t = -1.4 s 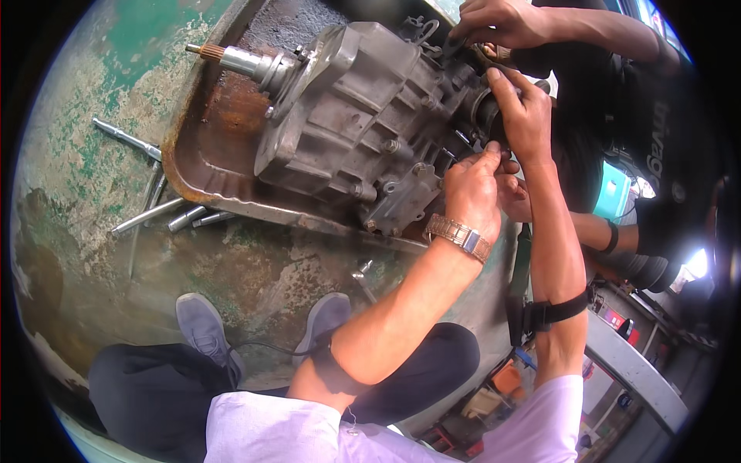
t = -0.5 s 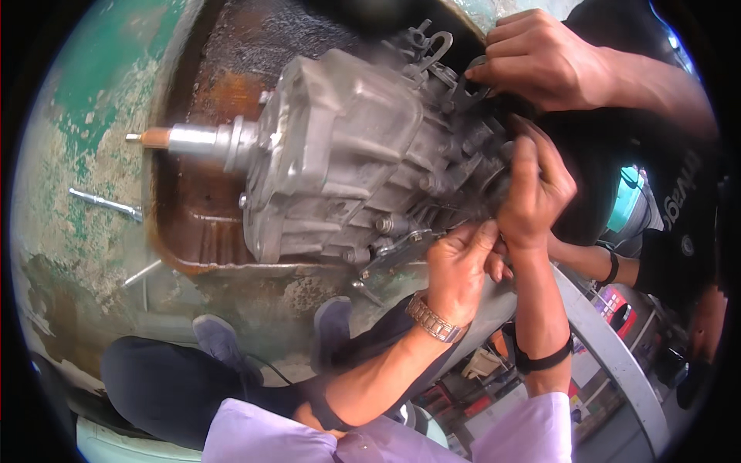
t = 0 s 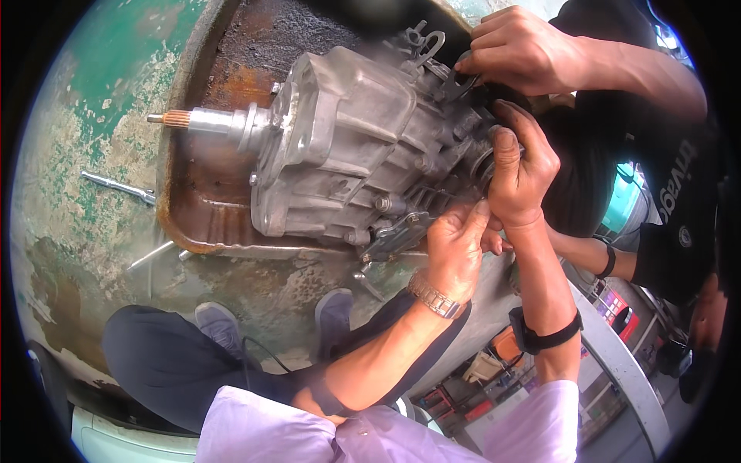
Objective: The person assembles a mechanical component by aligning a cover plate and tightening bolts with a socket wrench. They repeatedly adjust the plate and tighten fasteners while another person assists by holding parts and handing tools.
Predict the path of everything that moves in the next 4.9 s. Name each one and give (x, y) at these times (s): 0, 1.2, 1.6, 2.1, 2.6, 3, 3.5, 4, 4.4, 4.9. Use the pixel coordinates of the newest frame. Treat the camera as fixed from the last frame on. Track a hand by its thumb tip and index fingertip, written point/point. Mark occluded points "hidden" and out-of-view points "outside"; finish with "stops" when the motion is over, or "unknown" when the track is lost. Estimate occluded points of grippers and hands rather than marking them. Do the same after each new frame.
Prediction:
dark round cover plate with bolt lugs: (487, 166) (496, 164) (499, 159) (499, 164) (502, 158) (500, 159) (502, 167) (505, 152) (506, 158) (493, 169)
left hand: (483, 199)/(493, 211) (478, 178)/(491, 188) (479, 177)/(488, 187) (495, 191)/(504, 192) (494, 192)/(499, 193) (494, 212)/(493, 204) (400, 152)/(413, 149) (473, 131)/(472, 126) (442, 129)/(448, 119) (426, 138)/(436, 122)
right hand: (492, 124)/(500, 111) (505, 122)/(505, 105) (513, 124)/(507, 103) (506, 132)/(496, 103) (504, 123)/(496, 101) (498, 110)/(495, 117) (519, 123)/(497, 99) (527, 98)/(500, 95) (514, 106)/(502, 93) (517, 121)/(506, 104)

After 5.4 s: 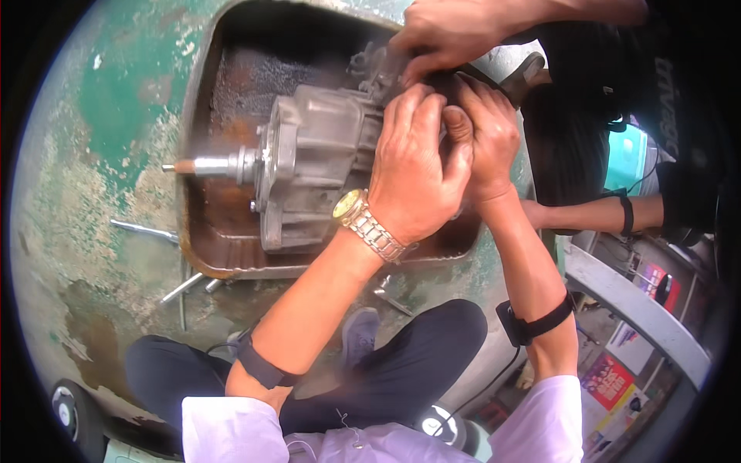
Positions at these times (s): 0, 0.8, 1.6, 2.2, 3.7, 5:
dark round cover plate with bolt lugs: (447, 130) (450, 129) (467, 141) (469, 137) (470, 134) (482, 135)
left hand: (462, 144)/(443, 96) (448, 151)/(447, 116) (457, 151)/(445, 107) (463, 149)/(448, 107) (462, 143)/(450, 101) (476, 131)/(457, 95)
right hand: (432, 104)/(452, 79) (423, 128)/(454, 67) (451, 185)/(460, 178) (450, 176)/(460, 156) (452, 173)/(469, 172) (453, 246)/(465, 247)

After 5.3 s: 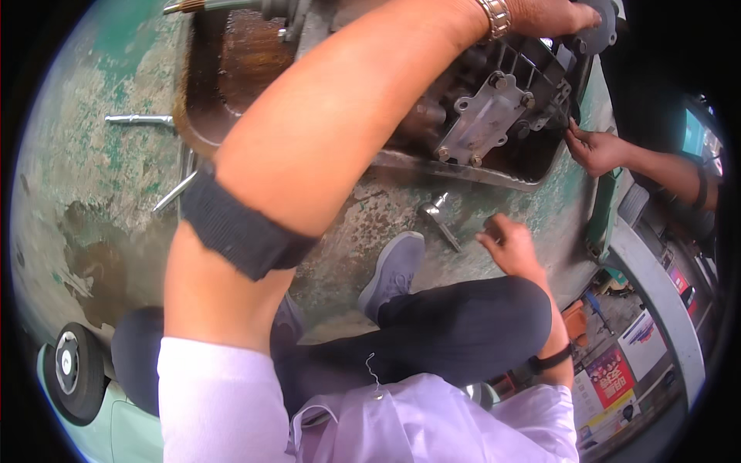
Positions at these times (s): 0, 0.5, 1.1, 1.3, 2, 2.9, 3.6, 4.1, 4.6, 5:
dark round cover plate with bolt lugs: (595, 25) (598, 36) (598, 32) (599, 32) (599, 28) (603, 32) outside outside (587, 1) (585, 7)
small steel bolt: hidden hidden hidden hidden (593, 53) (634, 35) hidden hidden hidden hidden
left hand: (589, 11)/outside (592, 11)/outside (592, 12)/outside (589, 9)/outside (599, 15)/outside (605, 24)/outside (588, 18)/outside (581, 11)/outside (578, 9)/(573, 7) (592, 28)/outside
right hand: (477, 236)/(490, 229) (433, 234)/(442, 219) (515, 90)/(530, 72) (491, 51)/(510, 40) (589, 62)/(606, 56) unknown

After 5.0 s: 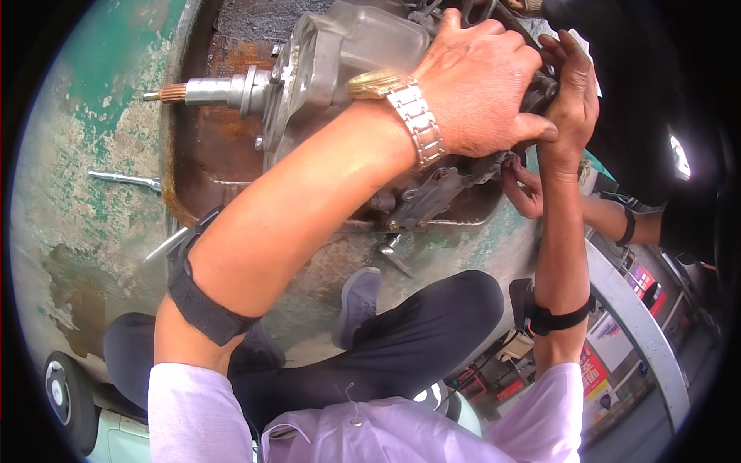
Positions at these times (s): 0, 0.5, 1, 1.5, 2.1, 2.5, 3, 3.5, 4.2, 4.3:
dark round cover plate with bolt lugs: (541, 93) (526, 105) (519, 99) (504, 99) (497, 94) (502, 92) (506, 95) stops
left hand: (541, 117)/(528, 71) (517, 111)/(514, 60) (507, 109)/(504, 62) (490, 105)/(486, 58) (487, 104)/(484, 58) (489, 103)/(490, 59) (495, 103)/(496, 61) (497, 102)/(499, 60) (494, 101)/(511, 50) (494, 101)/(515, 49)
right hand: (583, 54)/(558, 33) (588, 59)/(572, 38) (507, 149)/(524, 144) (477, 145)/(487, 139) (476, 127)/(475, 137) (475, 133)/(480, 136) (473, 129)/(480, 135) (477, 136)/(486, 133) (484, 124)/(490, 137) (483, 123)/(488, 136)

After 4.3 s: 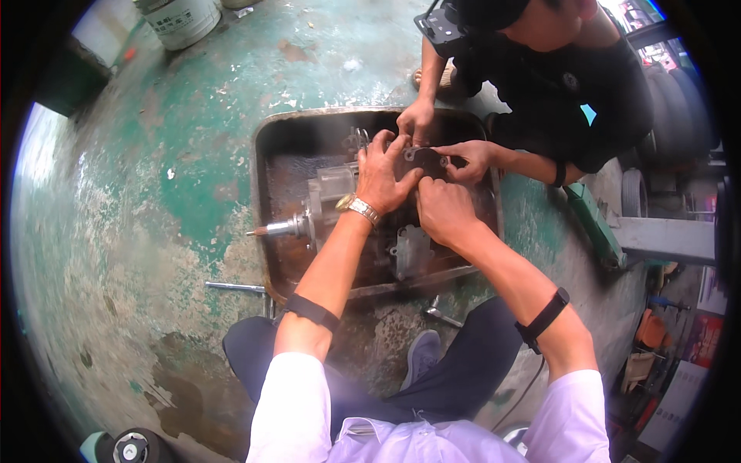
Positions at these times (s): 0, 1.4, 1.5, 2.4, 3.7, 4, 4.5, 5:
left hand: (418, 175)/(408, 139) (414, 174)/(410, 145) (415, 173)/(409, 146) (412, 170)/(409, 146) (424, 157)/(400, 143) (424, 159)/(399, 145) (418, 158)/(397, 147) (421, 168)/(398, 148)
right hand: (415, 192)/(428, 196) (421, 201)/(431, 203) (422, 200)/(431, 203) (416, 190)/(427, 191) (445, 178)/(450, 161) (416, 233)/(415, 218) (407, 229)/(409, 218) (470, 165)/(469, 161)

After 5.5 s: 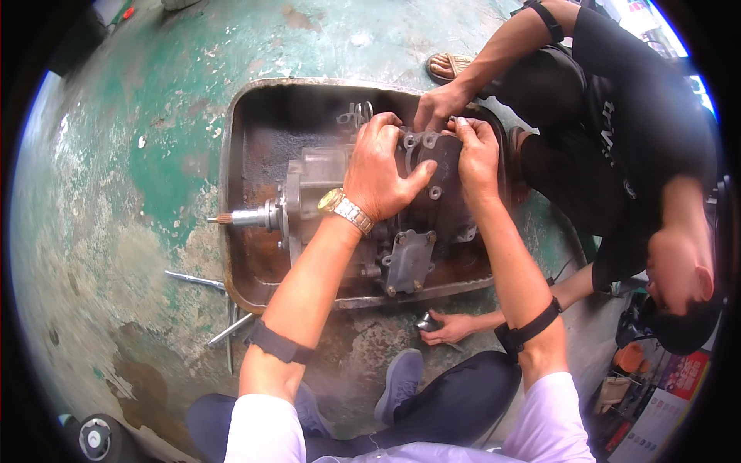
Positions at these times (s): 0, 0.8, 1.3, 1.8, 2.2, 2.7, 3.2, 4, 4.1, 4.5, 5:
dark round cover plate with bolt lugs: (441, 160) (440, 155) (439, 151) (440, 153) (441, 160) (446, 167) (435, 171) (430, 174) (428, 175) stops
left hand: (428, 166)/(402, 134) (422, 127)/(408, 132) (412, 159)/(405, 129) (428, 160)/(411, 133) (421, 169)/(398, 130) (426, 180)/(401, 141) (416, 175)/(397, 143) (411, 187)/(392, 148) (409, 191)/(391, 151) stops
right hand: (462, 117)/(458, 120) (438, 193)/(446, 182) (456, 174)/(458, 162) (462, 158)/(461, 149) (467, 161)/(459, 154) (453, 174)/(441, 162) (434, 182)/(439, 165) (438, 185)/(445, 161) (435, 188)/(443, 161) (432, 190)/(440, 170) (435, 185)/(441, 168)

